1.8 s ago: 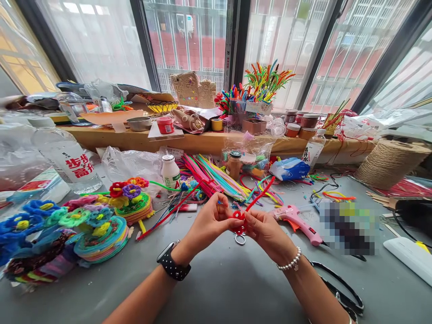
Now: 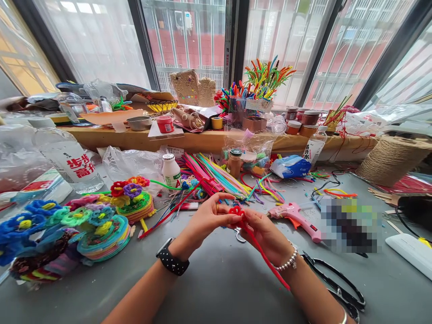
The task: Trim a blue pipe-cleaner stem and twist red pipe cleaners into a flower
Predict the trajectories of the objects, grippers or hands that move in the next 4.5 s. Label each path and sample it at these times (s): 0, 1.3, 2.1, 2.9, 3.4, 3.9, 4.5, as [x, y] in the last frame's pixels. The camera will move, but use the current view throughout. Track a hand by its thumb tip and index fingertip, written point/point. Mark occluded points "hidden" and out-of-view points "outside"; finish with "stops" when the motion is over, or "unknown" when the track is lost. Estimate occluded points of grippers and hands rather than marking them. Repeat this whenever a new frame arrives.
left hand: [241, 217]/[235, 200] [239, 212]/[229, 199] [241, 227]/[236, 208] [236, 221]/[233, 207] [237, 222]/[234, 208] [240, 221]/[234, 207] [236, 214]/[236, 215]
right hand: [244, 211]/[236, 217] [246, 208]/[242, 217] [243, 211]/[245, 229] [239, 212]/[238, 227] [240, 214]/[232, 220] [243, 212]/[239, 225] [237, 217]/[237, 231]

